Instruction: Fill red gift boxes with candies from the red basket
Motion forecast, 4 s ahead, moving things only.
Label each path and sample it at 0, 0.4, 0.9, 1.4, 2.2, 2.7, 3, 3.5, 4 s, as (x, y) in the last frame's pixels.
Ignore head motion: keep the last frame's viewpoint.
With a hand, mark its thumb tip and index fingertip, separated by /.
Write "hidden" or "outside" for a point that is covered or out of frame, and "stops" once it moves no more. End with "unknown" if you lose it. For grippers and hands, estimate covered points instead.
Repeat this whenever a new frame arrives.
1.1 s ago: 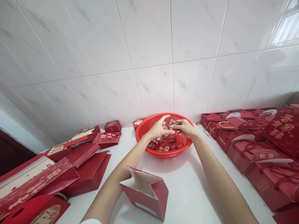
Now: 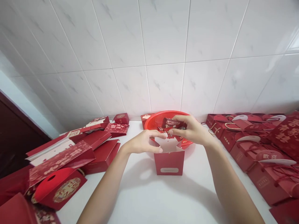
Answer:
handful of red wrapped candies: (172, 125) (165, 138) (170, 143) (169, 147) hidden hidden hidden hidden hidden
left hand: (162, 151)/(168, 139) (163, 150)/(169, 140) (163, 151)/(169, 140) (163, 151)/(170, 139) (161, 143)/(163, 144) (163, 146)/(164, 146) (163, 148)/(165, 148) stops
right hand: (169, 131)/(172, 131) (165, 133)/(166, 138) (170, 134)/(172, 139) (167, 132)/(167, 138) (173, 141)/(175, 144) (174, 146)/(183, 143) (173, 148)/(183, 146) stops

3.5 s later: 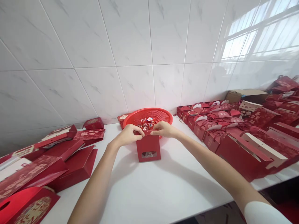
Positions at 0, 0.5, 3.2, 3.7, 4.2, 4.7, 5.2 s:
red floral gift box with gold characters: (89, 136) (89, 136) (89, 136) (89, 136) (94, 131) (118, 134) (112, 136)

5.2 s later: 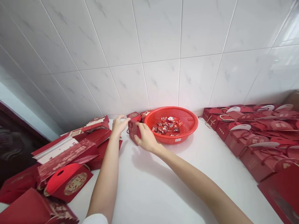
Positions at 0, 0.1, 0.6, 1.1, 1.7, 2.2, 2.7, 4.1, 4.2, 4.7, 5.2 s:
red floral gift box with gold characters: (134, 132) (135, 130) (136, 130) (151, 143) (159, 153) (167, 151) stops
left hand: (130, 118)/(127, 117) (135, 122)/(134, 122) (135, 127)/(136, 124) (145, 128)/(145, 129) (159, 148)/(153, 151) (164, 125)/(163, 131) (162, 135)/(167, 130) (168, 129)/(170, 122) (171, 136)/(172, 133) (167, 142)/(167, 142) (166, 128)/(171, 126)
right hand: (136, 136)/(133, 124) (135, 136)/(135, 122) (136, 126)/(135, 124) (156, 129)/(151, 121) (175, 122)/(173, 122) (174, 121)/(173, 122) (172, 126)/(172, 124) (175, 117)/(177, 118) stops

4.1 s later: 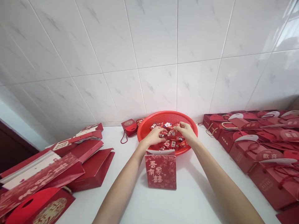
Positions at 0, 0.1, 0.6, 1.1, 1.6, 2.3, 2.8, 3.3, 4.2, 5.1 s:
left hand: (166, 140)/(168, 131) (169, 148)/(170, 144) (164, 155)/(164, 156) (163, 138)/(169, 137) (170, 157)/(175, 149) (169, 158)/(169, 157) (169, 154)/(173, 152) (169, 134)/(168, 131) unknown

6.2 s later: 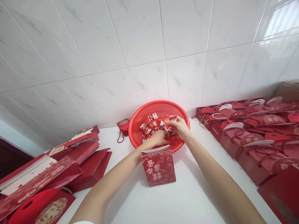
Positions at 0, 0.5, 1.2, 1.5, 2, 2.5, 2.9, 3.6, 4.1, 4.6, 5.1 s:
handful of red and orange wrapped candies: (170, 123) (170, 120) (161, 122) (171, 117) (166, 123) (156, 139) (157, 140) (160, 142) (160, 130) (156, 144) hidden
left hand: (169, 142)/(168, 140) (163, 122)/(164, 118) (152, 127)/(153, 123) (149, 151)/(150, 154) (156, 153)/(157, 144) (156, 158)/(162, 145) (156, 158)/(162, 146) (156, 158)/(162, 145) (156, 159)/(160, 145) (156, 158)/(158, 151) (156, 155)/(160, 145)
right hand: (166, 122)/(170, 118) (167, 118)/(171, 115) (156, 122)/(159, 117) (163, 118)/(167, 112) (160, 130)/(161, 122) (154, 144)/(151, 138) (156, 145)/(152, 141) (155, 148)/(153, 141) (150, 131)/(151, 131) (147, 138)/(151, 141) (151, 135)/(153, 137)

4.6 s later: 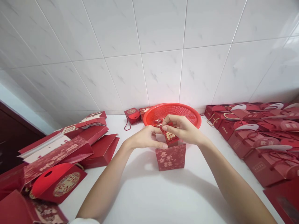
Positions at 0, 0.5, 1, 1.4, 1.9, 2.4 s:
red floral gift box with gold characters: (171, 155) (171, 154) (166, 144) (169, 134) (171, 136) (172, 135)
left hand: (168, 148)/(168, 141) (168, 145)/(171, 136) (160, 131)/(165, 116) (156, 121)/(156, 112) (157, 122)/(161, 120) (159, 120)/(159, 117)
right hand: (162, 127)/(165, 130) (168, 124)/(169, 126) (173, 132)/(166, 122) (172, 118)/(168, 123) (173, 114)/(183, 123) (178, 113)/(181, 123)

